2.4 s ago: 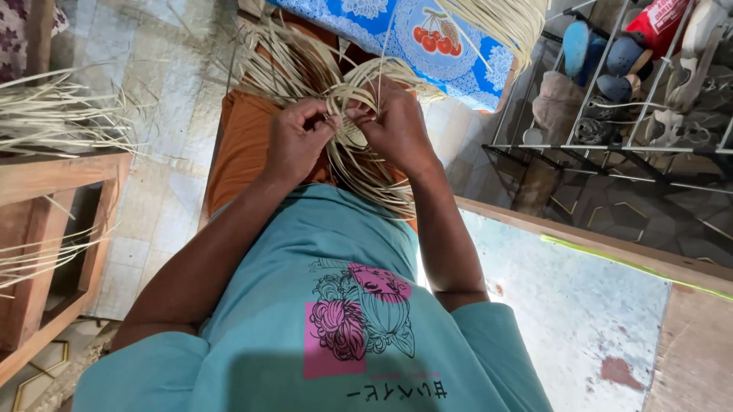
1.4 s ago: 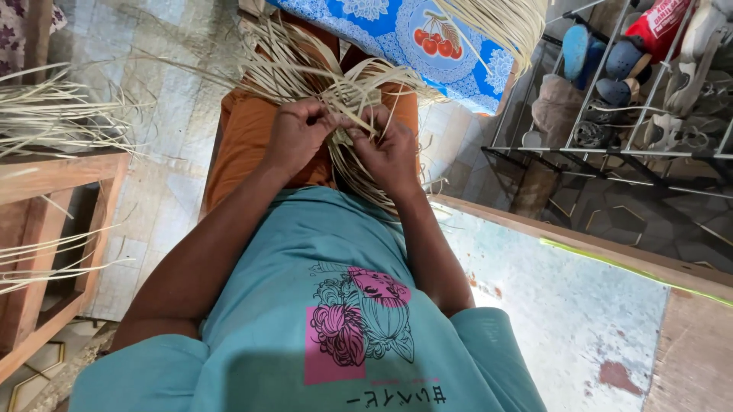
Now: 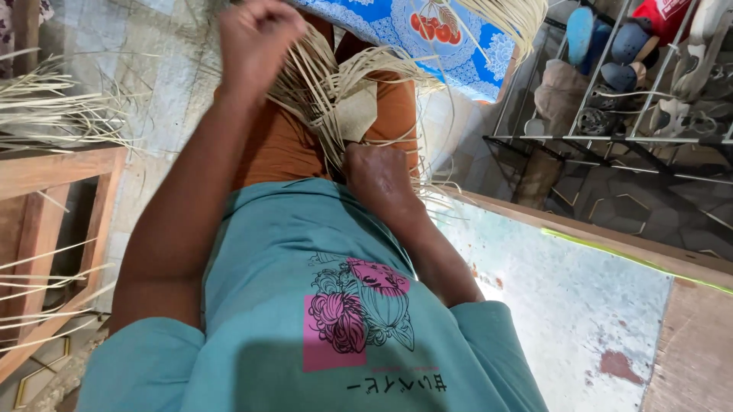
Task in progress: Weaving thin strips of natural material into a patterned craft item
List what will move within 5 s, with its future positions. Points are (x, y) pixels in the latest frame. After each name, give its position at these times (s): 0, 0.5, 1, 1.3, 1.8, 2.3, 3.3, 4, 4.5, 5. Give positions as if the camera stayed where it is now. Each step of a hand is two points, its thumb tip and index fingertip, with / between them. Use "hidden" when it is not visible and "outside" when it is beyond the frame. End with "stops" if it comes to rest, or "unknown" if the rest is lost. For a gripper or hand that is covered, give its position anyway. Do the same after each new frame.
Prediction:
partly woven straw craft with loose strips: (346, 110) (346, 109) (343, 106) (340, 104) (339, 103) (353, 105) (341, 97) (339, 117) (334, 120) (318, 116)
left hand: (298, 23)/(289, 18) (325, 101)/(315, 103) (335, 102)/(325, 108) (337, 103)/(323, 108) (336, 102)/(335, 124) (343, 109)/(340, 129) (302, 134)/(300, 157) (313, 112)/(310, 110) (309, 117)/(309, 121) (302, 124)/(304, 130)
right hand: (355, 157)/(358, 171) (347, 159)/(353, 161) (340, 108)/(331, 96) (343, 102)/(327, 89) (322, 99)/(330, 106) (197, 207)/(191, 206) (349, 108)/(355, 63) (344, 132)/(360, 89) (345, 131)/(364, 93) (301, 118)/(303, 114)

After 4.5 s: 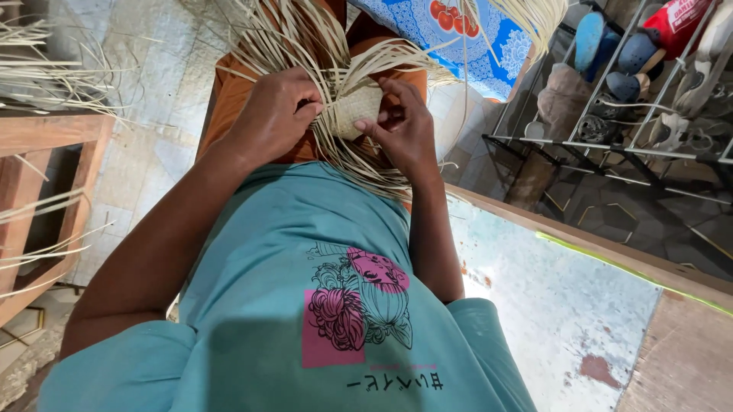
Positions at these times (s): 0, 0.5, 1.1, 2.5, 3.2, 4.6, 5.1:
partly woven straw craft with loose strips: (347, 106) (332, 101) (336, 104) (346, 89) (346, 100) (361, 105) (353, 107)
left hand: (321, 101)/(320, 106) (314, 108)/(316, 115) (325, 114)/(327, 116) (335, 106)/(329, 117) (331, 106)/(328, 116) (345, 113)/(341, 122) (344, 118)/(333, 130)
right hand: (358, 119)/(380, 81) (315, 101)/(316, 98) (329, 129)/(333, 130) (333, 94)/(333, 97) (335, 108)/(344, 115) (350, 150)/(346, 153) (340, 100)/(353, 104)

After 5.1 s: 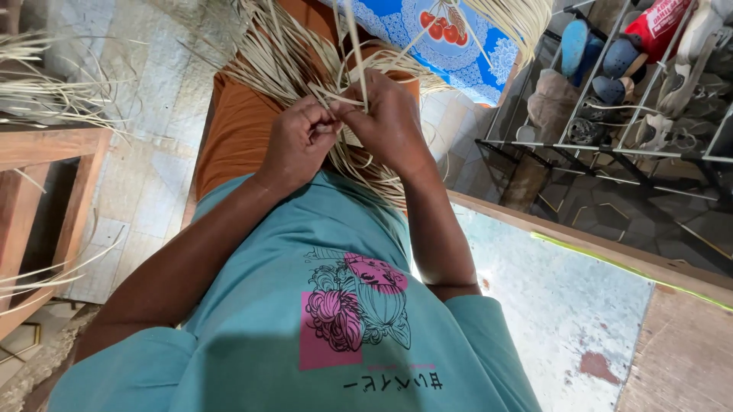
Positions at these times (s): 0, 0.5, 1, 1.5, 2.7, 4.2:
partly woven straw craft with loose strips: (347, 112) (344, 112) (343, 109) (349, 102) (351, 103) (364, 85)
left hand: (338, 123)/(328, 135) (332, 112)/(323, 123) (332, 111)/(326, 124) (331, 105)/(327, 115) (334, 81)/(330, 83) (354, 87)/(349, 90)
right hand: (334, 105)/(347, 109) (342, 106)/(340, 98) (330, 99)/(339, 88) (343, 122)/(350, 119) (347, 121)/(370, 89) (377, 104)/(394, 79)

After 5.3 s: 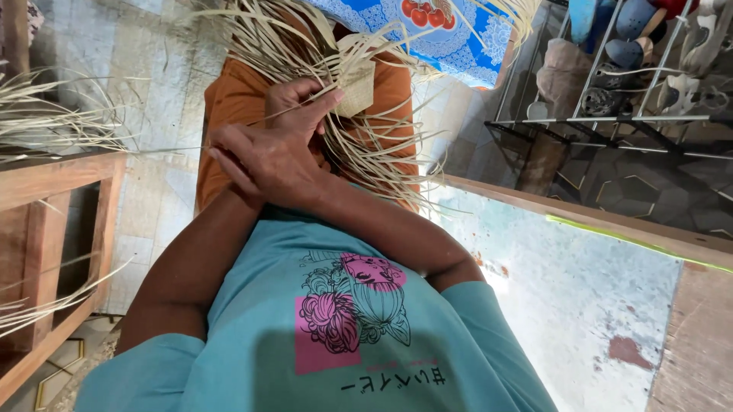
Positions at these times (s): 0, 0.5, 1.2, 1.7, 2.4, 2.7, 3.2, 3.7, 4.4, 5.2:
partly woven straw craft with loose strips: (348, 87) (348, 91) (334, 90) (333, 96) (327, 99) (318, 95) (310, 95) (324, 95) (329, 97) (320, 105)
left hand: (339, 91)/(332, 96) (335, 87)/(315, 111) (289, 91)/(296, 89) (299, 90)/(294, 84) (302, 93)/(301, 92) (299, 99)/(302, 97) (304, 104)/(304, 105) (306, 110)/(309, 111) (310, 107)/(311, 108) (309, 111)/(308, 116)
right hand: (218, 147)/(215, 141) (227, 166)/(225, 171) (330, 100)/(346, 57) (329, 116)/(346, 77) (340, 103)/(338, 73) (302, 88)/(293, 86) (289, 93)/(286, 93) (306, 125)/(315, 123) (323, 131)/(338, 154) (295, 87)/(306, 92)

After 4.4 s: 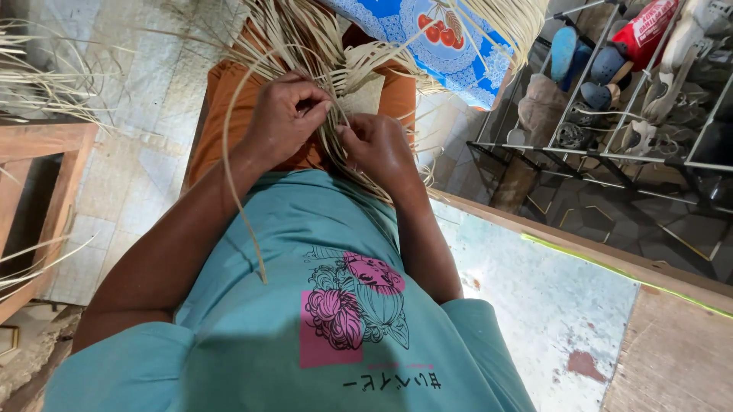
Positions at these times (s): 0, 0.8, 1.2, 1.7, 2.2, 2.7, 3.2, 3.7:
left hand: (329, 101)/(330, 102) (327, 105)/(327, 110) (332, 102)/(334, 103) (334, 100)/(332, 103) (336, 101)/(335, 106) (334, 105)/(330, 114) (335, 105)/(330, 116) (330, 101)/(314, 116)
right hand: (341, 127)/(354, 151) (336, 79)/(344, 85) (333, 84)/(342, 97) (339, 125)/(357, 138) (342, 123)/(347, 134) (343, 95)/(350, 109) (350, 94)/(355, 88) (338, 75)/(345, 82)

